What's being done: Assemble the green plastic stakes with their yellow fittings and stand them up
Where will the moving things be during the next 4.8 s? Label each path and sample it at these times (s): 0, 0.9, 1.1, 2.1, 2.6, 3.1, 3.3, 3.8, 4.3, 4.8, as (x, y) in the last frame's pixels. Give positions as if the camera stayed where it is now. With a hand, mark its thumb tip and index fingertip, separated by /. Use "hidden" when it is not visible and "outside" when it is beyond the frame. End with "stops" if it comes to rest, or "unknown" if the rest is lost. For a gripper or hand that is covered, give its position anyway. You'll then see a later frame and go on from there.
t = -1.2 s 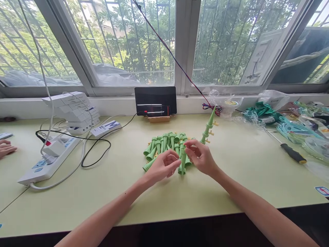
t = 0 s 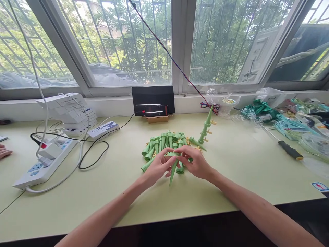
green plastic stake: (174, 167) (168, 162) (166, 161) (165, 163) stops
left hand: (177, 156)/(178, 155) (172, 151)/(174, 153) (171, 150)/(171, 151) stops
right hand: (178, 157)/(174, 154) (180, 159)/(172, 151) (188, 146)/(183, 141) (189, 153)/(186, 150) (187, 155)/(185, 149) (188, 157)/(184, 152) (188, 156)/(185, 154) (186, 156)/(187, 157) (186, 155)/(188, 157) (187, 148)/(190, 152)

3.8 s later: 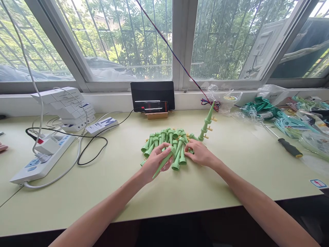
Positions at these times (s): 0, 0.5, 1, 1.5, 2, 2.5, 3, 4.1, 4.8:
green plastic stake: (163, 161) (164, 161) (164, 160) (164, 157) (168, 157) (170, 157) stops
small yellow fitting: hidden hidden (184, 147) (178, 149) stops
right hand: (186, 153)/(187, 154) (185, 152)/(187, 154) (187, 145)/(190, 148) (180, 150)/(181, 151) (179, 152)/(179, 151) (179, 152)/(179, 150) (180, 150)/(178, 152) (179, 151)/(178, 149) (179, 151)/(176, 150)

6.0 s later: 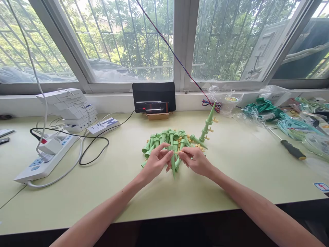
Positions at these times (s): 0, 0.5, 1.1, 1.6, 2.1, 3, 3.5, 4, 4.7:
right hand: (179, 153)/(184, 162) (178, 155)/(176, 151) (179, 152)/(179, 157) (182, 153)/(176, 149) (182, 154)/(174, 150) (178, 156)/(176, 154) (179, 158)/(177, 157) (181, 152)/(189, 163) (181, 153)/(178, 153)

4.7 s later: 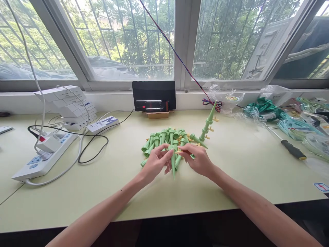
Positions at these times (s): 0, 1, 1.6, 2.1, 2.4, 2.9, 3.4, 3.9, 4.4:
left hand: (174, 151)/(173, 153) (172, 148)/(171, 150) (176, 154)/(175, 152) (176, 152)/(176, 152) (172, 148)/(172, 150) (173, 151)/(172, 153) (175, 154)/(175, 151) (172, 149)/(172, 151) (176, 157)/(176, 153)
right hand: (181, 153)/(178, 152) (177, 157)/(176, 152) (180, 153)/(182, 160) (181, 150)/(182, 158) (181, 152)/(176, 149) (182, 154)/(179, 156) (180, 151)/(184, 163) (178, 157)/(179, 154) (179, 152)/(188, 163)

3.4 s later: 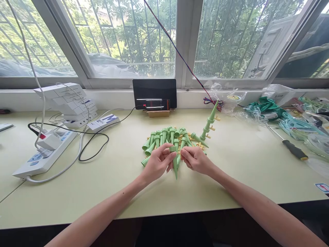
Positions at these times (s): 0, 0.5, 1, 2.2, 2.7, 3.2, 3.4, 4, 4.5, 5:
left hand: (176, 153)/(176, 150) (173, 147)/(172, 150) (177, 155)/(177, 151) (175, 150)/(173, 152) (177, 153)/(176, 151) (174, 146)/(173, 150) (174, 148)/(173, 149) (179, 156)/(179, 153) (173, 146)/(171, 150) (175, 148)/(173, 152)
right hand: (181, 150)/(185, 161) (179, 155)/(179, 153) (180, 151)/(189, 162) (182, 152)/(180, 155) (182, 150)/(185, 161) (179, 155)/(179, 151) (179, 155)/(180, 154) (182, 149)/(191, 161) (182, 151)/(178, 148) (183, 151)/(177, 148)

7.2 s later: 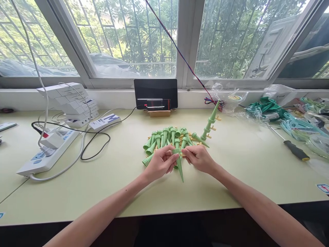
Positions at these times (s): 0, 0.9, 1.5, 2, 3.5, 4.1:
green plastic stake: (179, 163) (176, 160) (176, 162) (176, 163) (173, 156) (170, 154)
small yellow fitting: (182, 154) (181, 151) (180, 153) (180, 154) (180, 149) (175, 147)
left hand: (179, 154)/(176, 155) (175, 148)/(173, 154) (176, 149)/(174, 154) (177, 151)/(175, 153) (175, 146)/(174, 146) (173, 145)/(168, 142)
right hand: (182, 149)/(191, 162) (184, 153)/(179, 150) (182, 154)/(185, 161) (181, 153)/(186, 162) (185, 146)/(187, 157) (194, 136)/(199, 144)

